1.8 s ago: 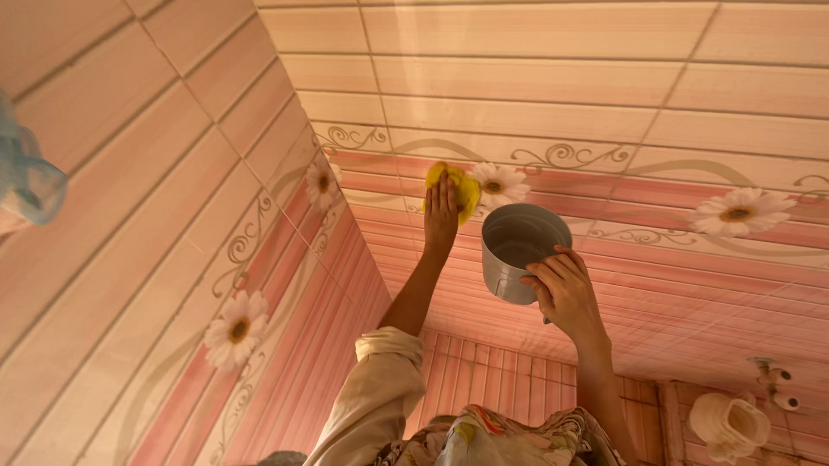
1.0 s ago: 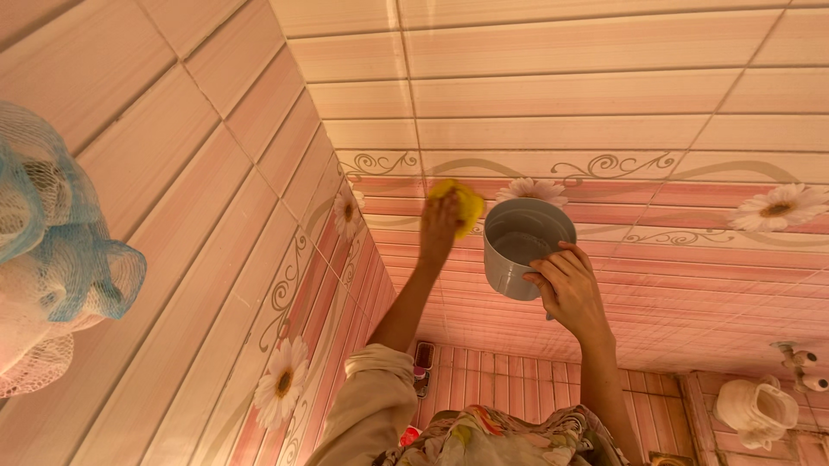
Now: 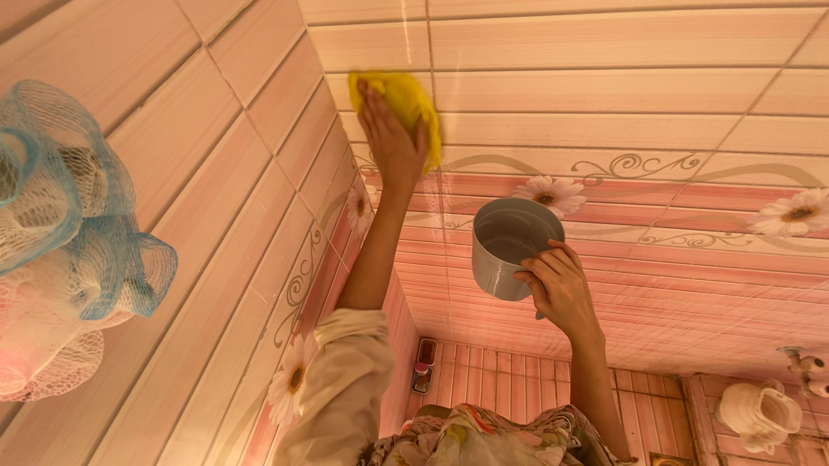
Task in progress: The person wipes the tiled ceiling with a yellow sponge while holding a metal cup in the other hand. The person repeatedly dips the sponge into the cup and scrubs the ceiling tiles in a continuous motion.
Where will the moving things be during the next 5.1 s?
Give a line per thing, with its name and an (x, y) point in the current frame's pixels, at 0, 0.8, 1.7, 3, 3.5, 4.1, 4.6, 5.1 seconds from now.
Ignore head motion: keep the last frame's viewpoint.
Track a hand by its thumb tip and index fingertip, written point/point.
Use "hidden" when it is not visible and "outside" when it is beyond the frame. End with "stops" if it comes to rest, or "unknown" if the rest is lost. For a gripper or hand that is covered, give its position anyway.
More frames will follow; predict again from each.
yellow sponge cloth: (399, 114) (433, 71) (538, 50) (491, 103) (684, 1) (770, 21) outside (415, 131)
grey cup with handle: (517, 247) (521, 243) (551, 244) (606, 253) (636, 248) (668, 261) (574, 253) (555, 262)
left hand: (436, 119)/(389, 90) (457, 85)/(411, 43) (555, 74)/(538, 16) (512, 115)/(477, 76) (708, 6)/outside (768, 52)/outside outside (437, 129)/(389, 111)
right hand: (518, 272)/(525, 266) (522, 269)/(529, 262) (550, 271)/(557, 264) (605, 276)/(612, 271) (633, 274)/(640, 269) (663, 278)/(670, 274) (578, 272)/(584, 265) (556, 281)/(563, 275)

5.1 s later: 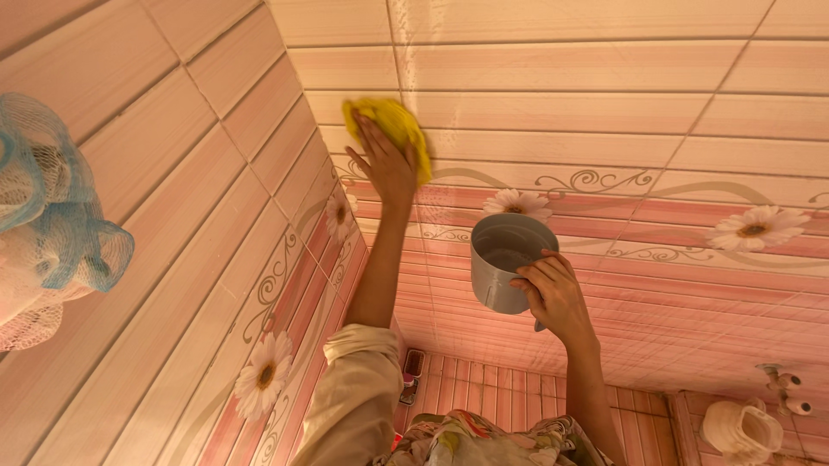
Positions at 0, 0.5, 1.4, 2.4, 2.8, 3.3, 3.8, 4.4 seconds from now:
yellow sponge cloth: (390, 137) (469, 189) (463, 170) (458, 164) (563, 154) (541, 173) (544, 164) (559, 139)
grey cup with handle: (513, 261) (515, 273) (499, 246) (467, 253) (437, 286) (429, 301) (447, 314) (446, 318)
left hand: (411, 136)/(365, 118) (477, 196)/(484, 168) (460, 239)/(479, 222) (440, 278)/(438, 266) (423, 315)/(427, 308) (418, 330)/(421, 325) (441, 343)/(438, 342) (445, 347)/(443, 345)
right hand: (514, 279)/(520, 274) (514, 289)/(520, 285) (494, 266)/(502, 262) (439, 166)/(473, 143) (532, 159)/(552, 131) (522, 180)/(530, 154) (524, 174)/(534, 152) (537, 150)/(564, 123)

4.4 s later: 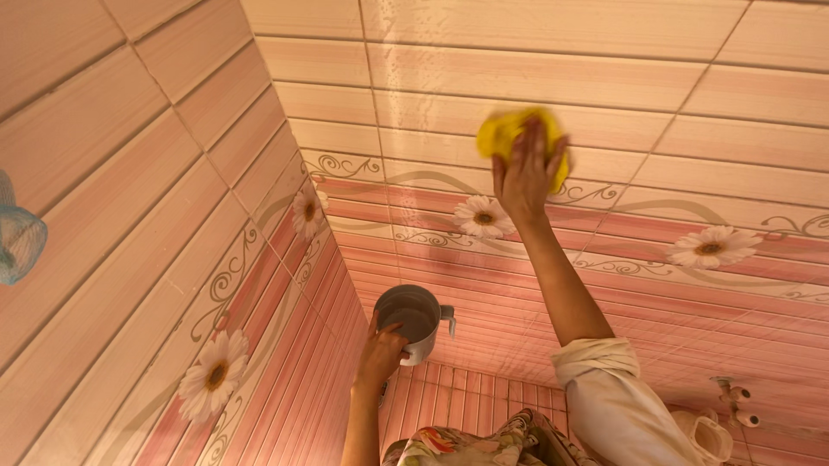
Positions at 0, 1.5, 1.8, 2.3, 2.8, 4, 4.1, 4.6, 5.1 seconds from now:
yellow sponge cloth: (523, 145) (362, 182) (429, 203) (406, 230) (458, 221) (490, 243) (494, 260) (587, 226) (614, 261)
grey cup with handle: (408, 324) (375, 322) (368, 321) (376, 317) (382, 315) (444, 320) (442, 321) (457, 318) (465, 318)
left hand: (406, 354)/(404, 352) (366, 357)/(368, 352) (359, 355)/(362, 350) (364, 350)/(365, 346) (369, 346)/(370, 345) (425, 349)/(427, 346) (425, 349)/(428, 346) (439, 342)/(440, 342) (447, 345)/(449, 343)
right hand: (501, 155)/(528, 129) (358, 196)/(325, 179) (423, 213)/(396, 193) (407, 240)/(375, 228) (453, 233)/(429, 216) (484, 253)/(470, 238) (490, 269)/(473, 252) (564, 233)/(583, 216) (599, 256)/(633, 245)

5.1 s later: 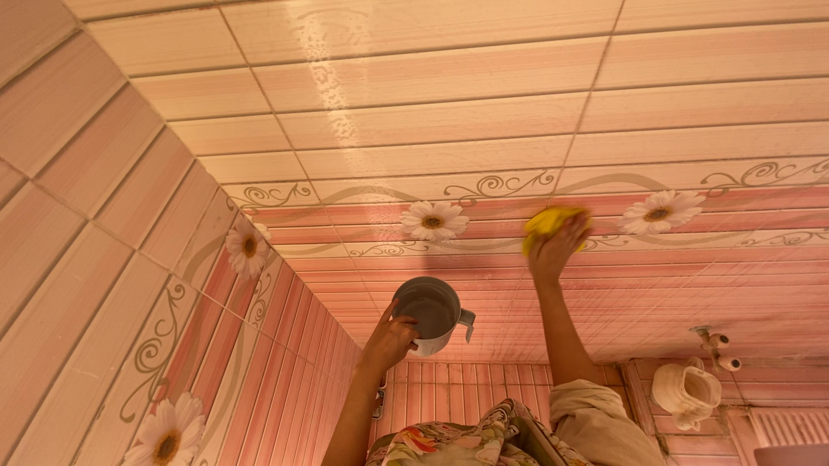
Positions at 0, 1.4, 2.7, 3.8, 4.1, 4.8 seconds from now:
yellow sponge cloth: (556, 229) (594, 191) (535, 170) (471, 118) (369, 154) (446, 66)
grey cup with handle: (426, 315) (464, 314) (487, 314) (409, 305) (401, 307) (400, 305)
left hand: (413, 345)/(415, 343) (453, 345)/(451, 346) (478, 347)/(476, 345) (399, 338)/(400, 337) (392, 341)/(394, 339) (389, 340)/(390, 339)
right hand: (542, 227)/(570, 211) (573, 193)/(596, 165) (513, 182)/(493, 164) (443, 134)/(446, 102) (364, 168)/(327, 151) (432, 76)/(423, 45)

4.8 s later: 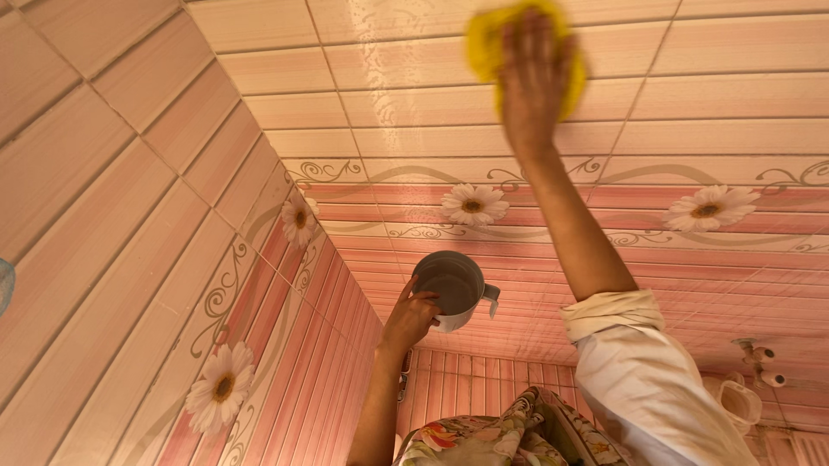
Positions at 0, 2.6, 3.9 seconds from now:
yellow sponge cloth: (525, 58) (365, 56) (487, 194)
grey cup with handle: (448, 289) (421, 306) (421, 310)
left hand: (435, 321)/(436, 319) (405, 339)/(405, 336) (403, 340)/(406, 337)
right hand: (507, 68)/(507, 37) (362, 69)/(330, 43) (477, 202)/(470, 186)

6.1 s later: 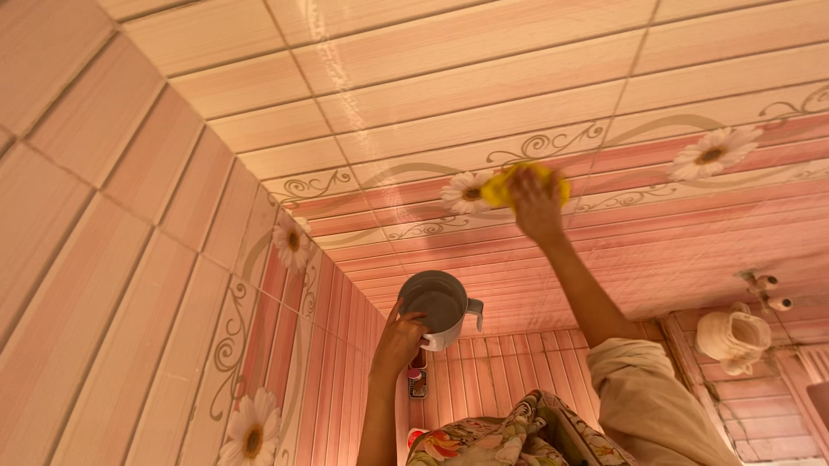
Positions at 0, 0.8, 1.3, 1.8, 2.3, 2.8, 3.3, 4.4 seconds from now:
yellow sponge cloth: (525, 186) (550, 129) (560, 157) (553, 160) (518, 153) (532, 129) (580, 82) (531, 196)
grey cup with handle: (433, 309) (455, 297) (460, 291) (465, 291) (464, 290) (466, 292) (468, 294) (462, 299)
left hand: (425, 341)/(429, 336) (445, 328)/(449, 324) (450, 322)/(452, 320) (453, 322)/(455, 319) (456, 322)/(458, 316) (457, 323)/(459, 320) (458, 325)/(461, 320) (455, 332)/(457, 328)
right hand: (514, 199)/(507, 179) (526, 140)/(551, 108) (539, 166)/(551, 138) (533, 168)/(539, 142) (507, 164)/(502, 137) (514, 144)/(527, 110) (555, 89)/(592, 51) (519, 206)/(519, 184)

